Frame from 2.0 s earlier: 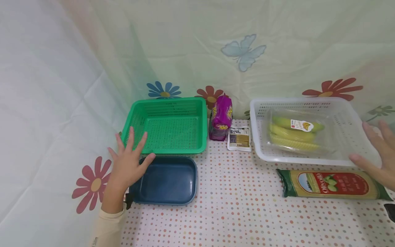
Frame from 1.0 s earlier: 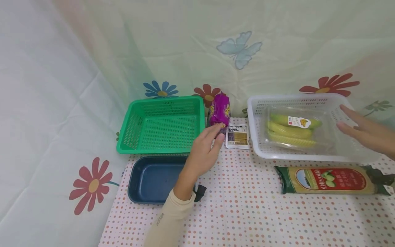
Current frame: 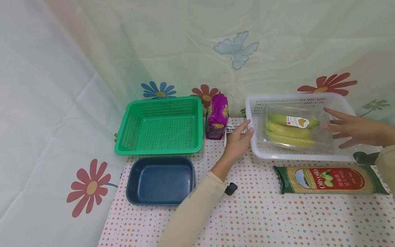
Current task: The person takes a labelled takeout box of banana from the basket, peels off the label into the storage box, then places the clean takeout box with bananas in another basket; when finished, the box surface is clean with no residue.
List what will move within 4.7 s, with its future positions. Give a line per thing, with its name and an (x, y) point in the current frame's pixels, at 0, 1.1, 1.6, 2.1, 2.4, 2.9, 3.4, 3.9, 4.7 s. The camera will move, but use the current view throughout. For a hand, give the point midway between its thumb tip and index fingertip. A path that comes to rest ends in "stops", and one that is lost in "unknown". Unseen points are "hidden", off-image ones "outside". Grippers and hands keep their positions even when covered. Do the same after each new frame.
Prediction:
clear plastic takeout box of bananas: (294, 129) (296, 128) (299, 129) (302, 127) (306, 125) (312, 125) (314, 128) (308, 137) (292, 150)
white banana label sticker: (297, 122) (298, 122) (299, 122) (304, 119) (307, 116) (313, 116) (317, 119) (309, 129) (294, 143)
left hand: (260, 123) (263, 128) (263, 128) (263, 128) (264, 128) (264, 128) (264, 128) (263, 128) (246, 130)
right hand: (334, 117) (331, 122) (335, 122) (341, 118) (345, 114) (353, 113) (358, 116) (350, 124) (333, 138)

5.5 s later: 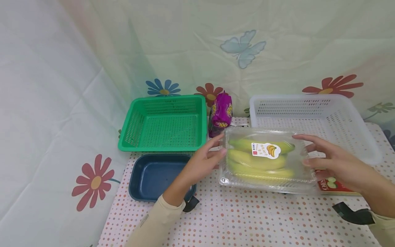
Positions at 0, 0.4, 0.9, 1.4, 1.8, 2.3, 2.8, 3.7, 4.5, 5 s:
clear plastic takeout box of bananas: (265, 158) (253, 166) (246, 176) (245, 181) (238, 183) (228, 182) (230, 178) (230, 174) stops
white banana label sticker: (266, 150) (252, 157) (245, 169) (244, 173) (237, 176) (228, 177) (230, 172) (230, 168) stops
dark blue storage tray: (162, 178) (162, 178) (162, 178) (159, 178) (156, 177) stops
left hand: (234, 141) (220, 149) (214, 161) (215, 165) (210, 167) (203, 167) (206, 164) (207, 161) (214, 156) (216, 155)
right hand: (306, 147) (293, 153) (284, 164) (282, 169) (275, 173) (263, 175) (262, 168) (262, 164) (255, 160) (233, 161)

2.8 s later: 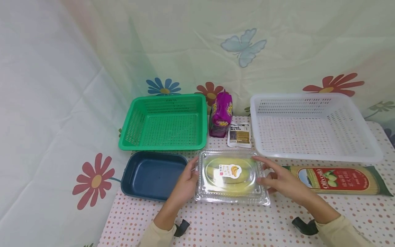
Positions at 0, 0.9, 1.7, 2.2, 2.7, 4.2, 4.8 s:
left hand: (206, 163) (207, 160) (215, 155) stops
right hand: (262, 167) (262, 163) (255, 159) (234, 160) (230, 164) stops

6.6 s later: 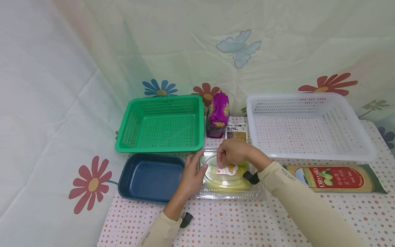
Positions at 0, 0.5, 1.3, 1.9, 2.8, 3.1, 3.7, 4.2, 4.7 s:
white banana label sticker: (227, 169) (228, 170) (229, 169) (229, 169) (229, 169) (229, 168) (230, 167) (230, 166) (229, 161)
right hand: (229, 166) (231, 166) (231, 166) (231, 165) (232, 164) (233, 163) (233, 162) (233, 161) (233, 158)

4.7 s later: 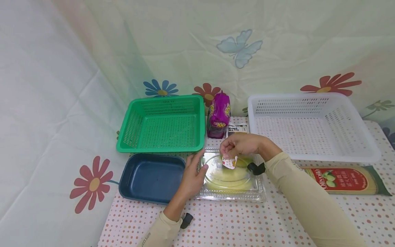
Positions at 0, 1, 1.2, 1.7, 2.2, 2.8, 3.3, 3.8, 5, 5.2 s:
white banana label sticker: (230, 162) (223, 163) (215, 163) (195, 160) (180, 163) (164, 167) (155, 170) (147, 171) (140, 181) (139, 180)
right hand: (234, 159) (227, 160) (221, 160) (203, 161) (187, 164) (172, 167) (163, 170) (154, 168) (149, 176) (148, 175)

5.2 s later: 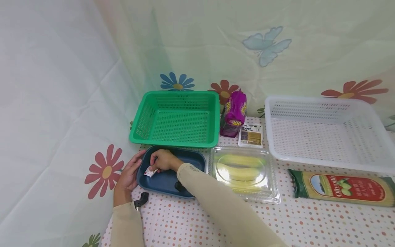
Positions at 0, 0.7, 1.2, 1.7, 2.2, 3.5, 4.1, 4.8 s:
left hand: (153, 155) (153, 155) (152, 155) (152, 155) (152, 155) (153, 157) (149, 159) (166, 151)
right hand: (160, 168) (157, 167) (159, 167) (159, 167) (159, 169) (218, 160) (257, 157) (284, 160)

